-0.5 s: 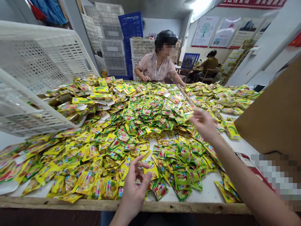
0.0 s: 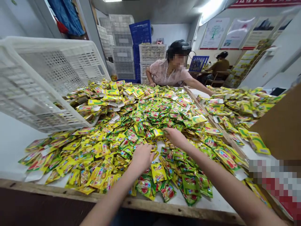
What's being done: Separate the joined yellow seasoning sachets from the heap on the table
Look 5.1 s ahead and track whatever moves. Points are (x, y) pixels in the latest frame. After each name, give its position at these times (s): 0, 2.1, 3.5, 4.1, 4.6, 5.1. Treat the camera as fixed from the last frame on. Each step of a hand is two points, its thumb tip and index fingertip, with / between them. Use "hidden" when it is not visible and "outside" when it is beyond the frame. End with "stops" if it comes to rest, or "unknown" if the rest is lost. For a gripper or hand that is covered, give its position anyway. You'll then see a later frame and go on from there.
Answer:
small yellow-green seasoning box: hidden hidden (163, 167) (167, 158) (161, 169) hidden
small bunch of yellow and green sachets: hidden (182, 160) (169, 154) hidden hidden hidden
left hand: (152, 154)/(152, 153) (99, 130)/(83, 128) (165, 169)/(163, 152) (167, 166)/(157, 145) (158, 169)/(153, 163) (146, 166)/(142, 160)
right hand: (167, 136)/(162, 131) (181, 157)/(180, 157) (169, 158)/(170, 154) (171, 160)/(166, 157) (168, 171)/(175, 153) (220, 123)/(223, 116)

